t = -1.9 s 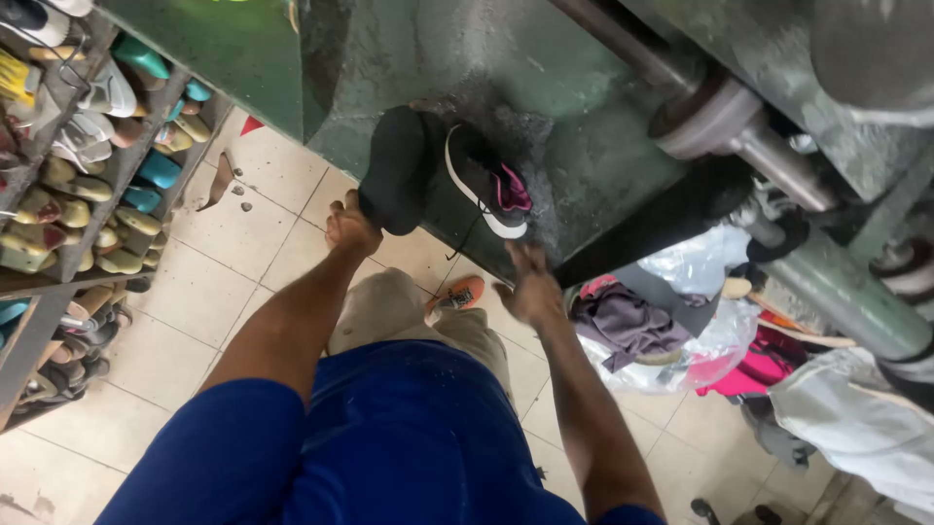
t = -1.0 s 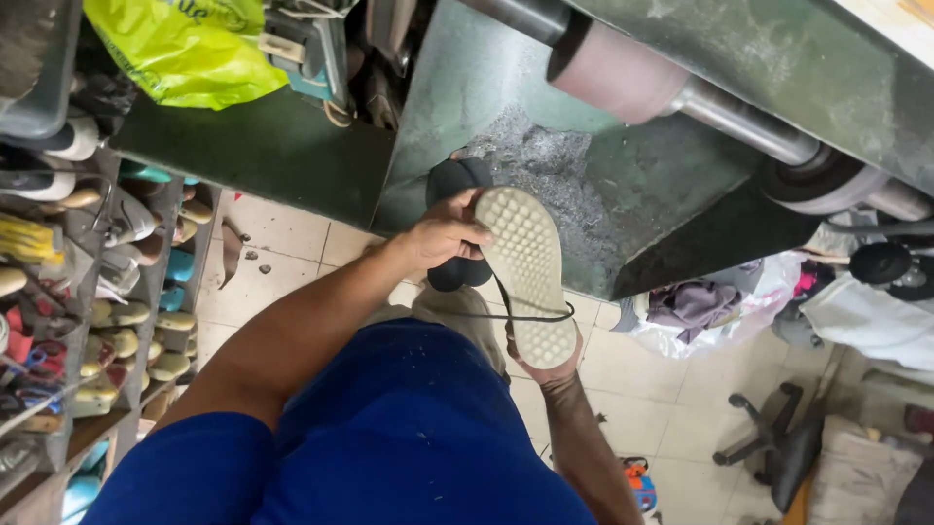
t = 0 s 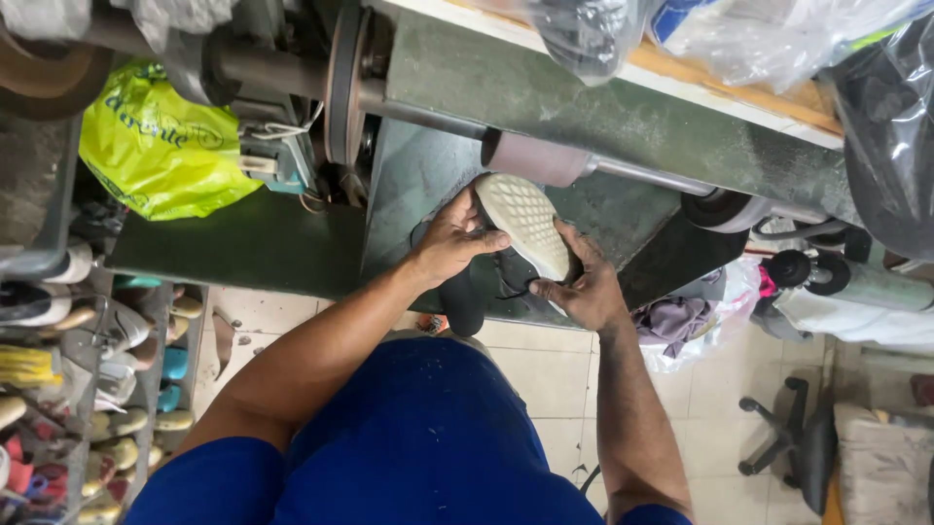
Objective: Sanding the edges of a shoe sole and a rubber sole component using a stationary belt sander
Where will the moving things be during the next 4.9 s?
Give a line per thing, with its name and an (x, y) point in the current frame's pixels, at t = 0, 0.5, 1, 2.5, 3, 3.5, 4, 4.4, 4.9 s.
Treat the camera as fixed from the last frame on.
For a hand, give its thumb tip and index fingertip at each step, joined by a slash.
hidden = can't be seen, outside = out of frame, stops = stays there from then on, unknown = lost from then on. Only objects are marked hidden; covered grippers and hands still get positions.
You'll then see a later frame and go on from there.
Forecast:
black sneaker with white sole: (528, 233) (506, 237) (500, 240) (478, 251) (477, 250) (486, 264) (507, 272) (512, 273) (513, 277)
left hand: (510, 241)/(489, 170) (486, 204)/(501, 167) (468, 188)/(485, 163) (455, 188)/(475, 164) (451, 191)/(469, 152) (458, 218)/(475, 159) (482, 230)/(492, 165) (502, 233)/(510, 164) (502, 247)/(496, 165)
right hand: (530, 286)/(559, 221) (501, 295)/(547, 232) (474, 319)/(526, 244) (462, 300)/(512, 220) (469, 301)/(517, 223) (479, 329)/(523, 240) (514, 342)/(549, 255) (523, 342)/(552, 259) (536, 354)/(560, 260)

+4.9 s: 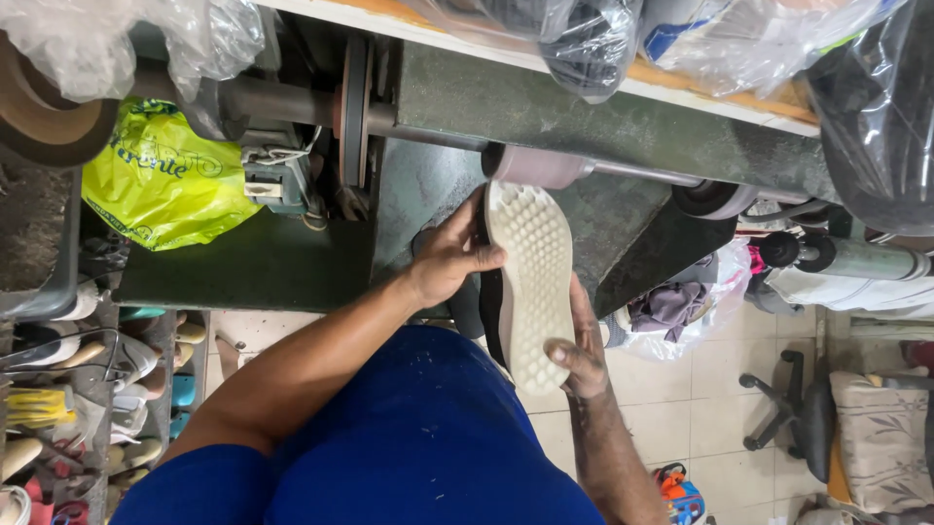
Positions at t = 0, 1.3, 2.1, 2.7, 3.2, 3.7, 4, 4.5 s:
black sneaker with white sole: (530, 284) (442, 256) (447, 267) (434, 252) (441, 268) (455, 239) (454, 262) (464, 248)
left hand: (515, 257)/(501, 180) (431, 263)/(440, 214) (433, 288)/(444, 228) (431, 258)/(433, 210) (440, 281)/(442, 224) (483, 237)/(445, 186) (488, 271)/(441, 204) (489, 255)/(441, 188)
right hand: (554, 354)/(567, 264) (499, 252)/(503, 193) (490, 292)/(509, 215) (482, 241)/(487, 184) (486, 264)/(496, 199) (510, 197)/(467, 184) (505, 233)/(482, 208) (515, 221)/(485, 210)

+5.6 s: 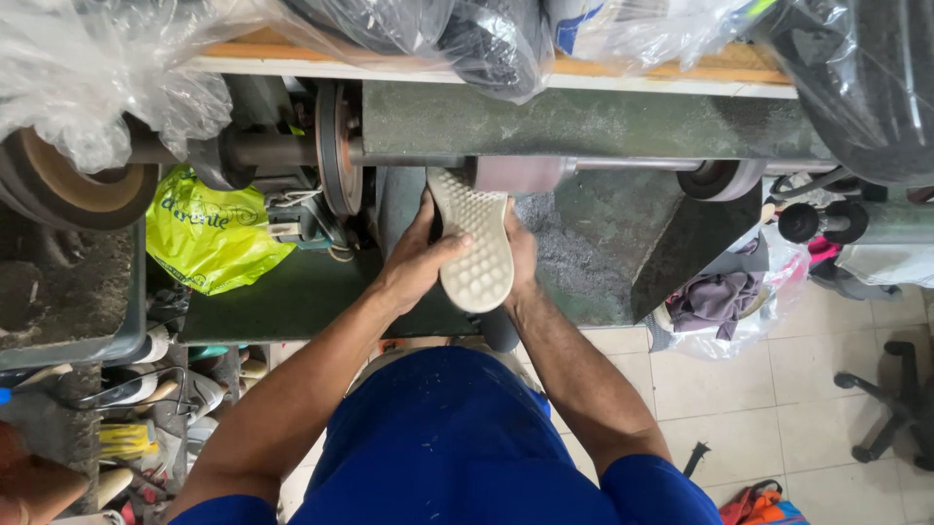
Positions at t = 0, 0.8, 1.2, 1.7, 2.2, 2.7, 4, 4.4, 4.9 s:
black sneaker with white sole: (471, 233) (507, 268) (515, 229) (522, 270) (521, 235) (524, 297) (493, 272) (486, 222) (482, 224)
left hand: (480, 239)/(433, 182) (455, 182)/(499, 184) (482, 166)/(512, 167) (476, 187)/(511, 192) (490, 179)/(509, 187) (492, 247)/(499, 225) (445, 212)/(473, 202) (447, 169)/(467, 169) (442, 177)/(470, 178)
right hand: (509, 206)/(482, 216) (523, 338)/(534, 276) (525, 266)/(525, 233) (535, 329)/(531, 284) (531, 274)/(511, 254) (534, 384)/(530, 324) (517, 352)/(520, 267) (504, 249)/(481, 218) (500, 263)/(495, 214)

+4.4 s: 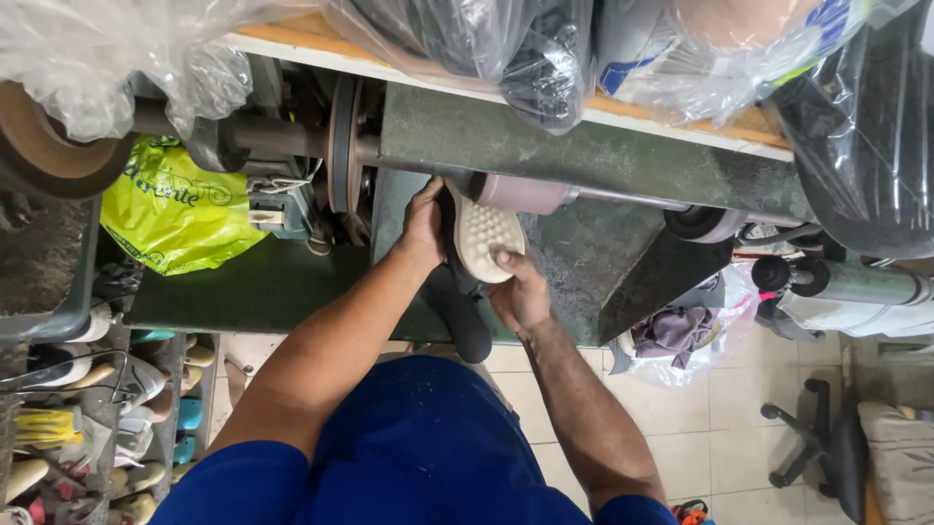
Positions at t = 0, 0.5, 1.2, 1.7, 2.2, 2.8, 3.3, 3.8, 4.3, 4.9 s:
black sneaker with white sole: (483, 230) (482, 232) (500, 242) (504, 240) (507, 236) (512, 266) (511, 244) (491, 315) (469, 247) (485, 332)
left hand: (449, 172)/(468, 174) (446, 180)/(472, 184) (469, 189)/(493, 195) (477, 198)/(488, 198) (479, 194)/(486, 191) (482, 218)/(498, 221) (484, 192)/(493, 192) (448, 242)/(470, 236) (436, 189)/(460, 194) (429, 353)/(424, 323)
right hand: (500, 259)/(478, 226) (498, 273)/(496, 223) (514, 288)/(494, 248) (517, 279)/(510, 238) (522, 266)/(502, 234) (526, 331)/(531, 266) (525, 286)/(508, 244) (499, 408)/(521, 306) (477, 317)/(494, 246) (564, 336)/(544, 296)

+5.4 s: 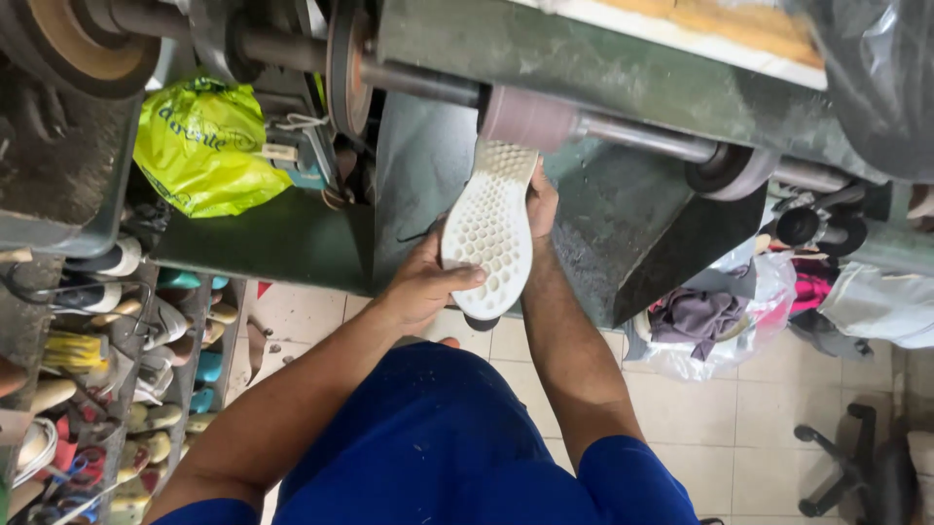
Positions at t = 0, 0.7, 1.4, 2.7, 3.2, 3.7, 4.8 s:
black sneaker with white sole: (492, 222) (506, 165) (497, 216) (477, 199) (477, 209) (478, 224) (488, 247)
left hand: (490, 271)/(479, 224) (507, 164)/(495, 151) (490, 267)/(485, 223) (476, 251)/(466, 206) (475, 262)/(466, 218) (464, 289)/(459, 240) (460, 311)/(457, 239)
right hand: (534, 158)/(506, 145) (531, 114)/(502, 105) (540, 210)/(513, 207) (519, 161)/(484, 165) (514, 163)/(491, 161) (515, 175)/(483, 160) (552, 200)/(527, 187)

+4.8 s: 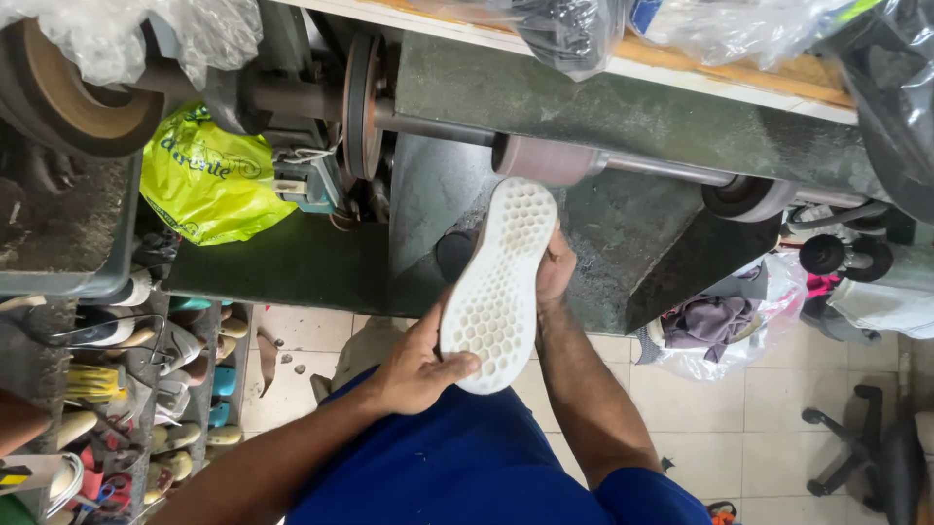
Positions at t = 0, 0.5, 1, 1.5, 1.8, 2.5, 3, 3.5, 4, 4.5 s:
black sneaker with white sole: (501, 284) (505, 267) (480, 265) (490, 280) (477, 266) (489, 238) (485, 281) (506, 280) (509, 229) (510, 267)
left hand: (480, 364)/(472, 287) (482, 342)/(483, 282) (458, 337)/(455, 282) (467, 352)/(464, 285) (463, 337)/(457, 276) (497, 286)/(484, 232) (479, 359)/(464, 287) (496, 355)/(480, 273) (507, 267)/(499, 211) (491, 335)/(487, 276)
right hand: (561, 227)/(535, 214) (557, 208)/(524, 191) (533, 198)/(500, 182) (550, 224)/(523, 209) (532, 207)/(506, 192) (527, 178)/(498, 163) (527, 217)/(502, 205) (545, 220)/(512, 207) (545, 173)/(509, 157) (551, 211)/(515, 195)

